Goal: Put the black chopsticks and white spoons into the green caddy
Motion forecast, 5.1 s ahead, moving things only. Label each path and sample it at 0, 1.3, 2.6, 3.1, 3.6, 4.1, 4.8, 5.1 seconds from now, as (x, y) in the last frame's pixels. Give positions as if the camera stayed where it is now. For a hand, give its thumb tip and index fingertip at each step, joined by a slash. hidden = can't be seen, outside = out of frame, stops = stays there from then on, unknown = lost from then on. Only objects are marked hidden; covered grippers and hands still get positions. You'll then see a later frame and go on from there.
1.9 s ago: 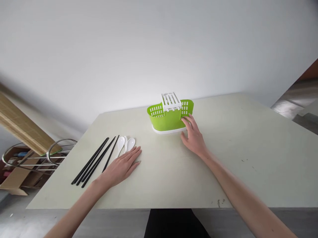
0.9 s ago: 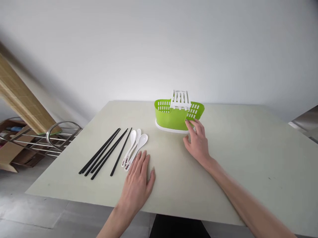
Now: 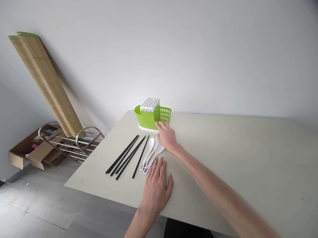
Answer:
green utensil caddy: (152, 118) (151, 119) (151, 119) (151, 119) (151, 119) (153, 119) (155, 115) (158, 114)
left hand: (169, 176)/(168, 162) (167, 178)/(166, 163) (166, 178)/(167, 165) (166, 180)/(168, 168) (169, 177)/(174, 171) (148, 124)/(138, 112) (143, 126)/(142, 110) (145, 123)/(145, 109)
right hand: (160, 133)/(156, 122) (221, 180)/(220, 164) (241, 181)/(239, 166) (242, 181)/(239, 167) (243, 181)/(239, 167) (246, 185)/(240, 170) (249, 191)/(243, 174) (250, 193)/(246, 174)

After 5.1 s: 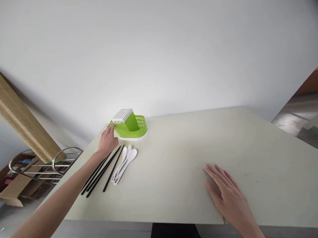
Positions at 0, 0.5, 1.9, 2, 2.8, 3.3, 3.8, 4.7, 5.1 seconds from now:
green utensil caddy: (129, 127) (148, 123) (183, 123) stops
bunch of white spoons: (125, 162) (125, 162) (129, 158) (130, 159) (190, 154) (202, 155) (201, 158) stops
pair of black chopsticks: (93, 176) (93, 176) (93, 176) (93, 176) (93, 176) (93, 176) (103, 166) (140, 168) (162, 168)
pair of black chopsticks: (100, 171) (100, 171) (100, 171) (100, 171) (100, 171) (100, 171) (105, 171) (142, 171) (166, 170)
pair of black chopsticks: (109, 170) (109, 170) (109, 170) (109, 170) (109, 170) (109, 170) (109, 170) (144, 169) (169, 170)
left hand: (116, 138)/(115, 125) (137, 135)/(139, 122) (133, 165)/(133, 149) (134, 165)/(133, 149) (197, 162)/(194, 147) (213, 161)/(206, 146) (118, 153)/(117, 146) (147, 164)/(150, 152) (169, 158)/(170, 150)
right hand: (206, 185)/(204, 168) (207, 185)/(204, 168) (206, 183)/(203, 169) (206, 183)/(203, 168) (208, 181)/(207, 166) (216, 178)/(218, 162) stops

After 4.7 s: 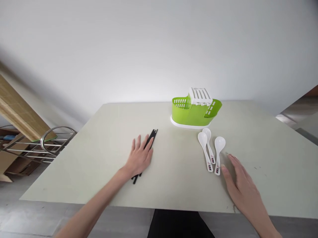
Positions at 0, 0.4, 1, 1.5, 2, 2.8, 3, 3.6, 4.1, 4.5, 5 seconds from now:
pair of black chopsticks: (142, 153) (167, 155) (166, 153) (162, 151) (147, 138) (141, 133) (139, 134) (141, 131) (149, 122) (158, 131) (163, 131)
pair of black chopsticks: (145, 157) (171, 158) (169, 154) stops
pair of black chopsticks: (148, 155) (175, 158) stops
left hand: (152, 150)/(154, 138) (176, 146)/(176, 137) (171, 139)/(169, 128) (167, 137)/(169, 131) (155, 130)/(153, 132) (151, 129)/(153, 130) (147, 131)/(153, 131) (148, 131)/(155, 129) (149, 120)/(149, 117) (152, 122)/(150, 124) (156, 126)/(157, 127)
right hand: (224, 169)/(228, 155) (226, 169)/(227, 155) (226, 167)/(228, 154) (225, 165)/(227, 154) (224, 164)/(225, 153) (223, 163)/(224, 153) (231, 154)/(230, 145) (202, 121)/(199, 116) (210, 126)/(206, 115) (174, 147)/(170, 145) (185, 136)/(188, 145)

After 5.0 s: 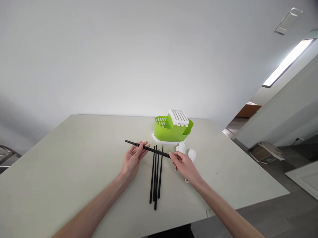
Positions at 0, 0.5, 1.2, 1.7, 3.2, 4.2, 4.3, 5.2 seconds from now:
pair of black chopsticks: (149, 149) (148, 147) (146, 144) (136, 127) (173, 112) stops
pair of black chopsticks: (154, 175) (154, 175) (154, 175) (154, 175) (154, 175) (152, 171) (149, 170) (127, 167)
left hand: (143, 144)/(142, 144) (142, 143)/(144, 143) (138, 142)/(138, 143) (129, 128)/(127, 127) (167, 109)/(163, 107) (155, 158)/(148, 161) (153, 157)/(146, 161) (128, 162)/(126, 168)
right hand: (169, 153)/(171, 161) (170, 151)/(170, 156) (200, 149)/(200, 145) (215, 157)/(213, 155) (216, 155)/(213, 154) (217, 158)/(213, 157) stops

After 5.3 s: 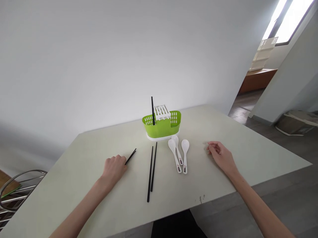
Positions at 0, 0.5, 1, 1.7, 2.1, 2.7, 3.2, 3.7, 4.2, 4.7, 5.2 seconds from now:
pair of black chopsticks: (121, 169) (128, 141) (128, 142) (144, 150) (150, 151) (150, 152) (127, 128) (135, 105) (148, 110) (149, 110) (152, 112)
left hand: (121, 166)/(121, 171) (129, 142)/(127, 142) (130, 144)/(127, 144) (141, 145)/(141, 149) (149, 149)/(149, 152) (149, 150)/(151, 152) (125, 126)/(126, 128) (137, 102)/(134, 105) (150, 110)/(148, 111) (151, 111)/(148, 112) (139, 121)/(138, 123)
right hand: (210, 145)/(208, 145) (209, 146)/(208, 145) (209, 147)/(208, 145) (185, 159)/(182, 157) (166, 166)/(159, 171) (169, 168)/(162, 171) (178, 168)/(173, 156) (205, 151)/(201, 149) stops

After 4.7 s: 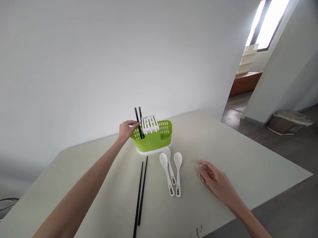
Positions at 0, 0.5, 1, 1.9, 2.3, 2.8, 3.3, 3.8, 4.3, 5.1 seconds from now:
pair of black chopsticks: (141, 195) (141, 195) (139, 200) (103, 180) (124, 176) (117, 166) (118, 168) (119, 170) (108, 167) (130, 123)
left hand: (141, 123)/(138, 124) (125, 138)/(125, 139) (141, 196)/(133, 197) (103, 190)/(104, 186) (126, 176)/(129, 175) (124, 169)/(125, 168) (119, 168)/(123, 168) (116, 167)/(119, 167) (103, 167)/(103, 167) (133, 121)/(131, 123)
right hand: (200, 167)/(196, 164) (200, 168)/(197, 165) (202, 170)/(199, 167) (201, 173)/(199, 170) (143, 200)/(142, 189) (134, 178)/(132, 175) (134, 178)/(137, 189) (136, 176)/(138, 186) (134, 180)/(136, 172) (133, 187)/(130, 180)

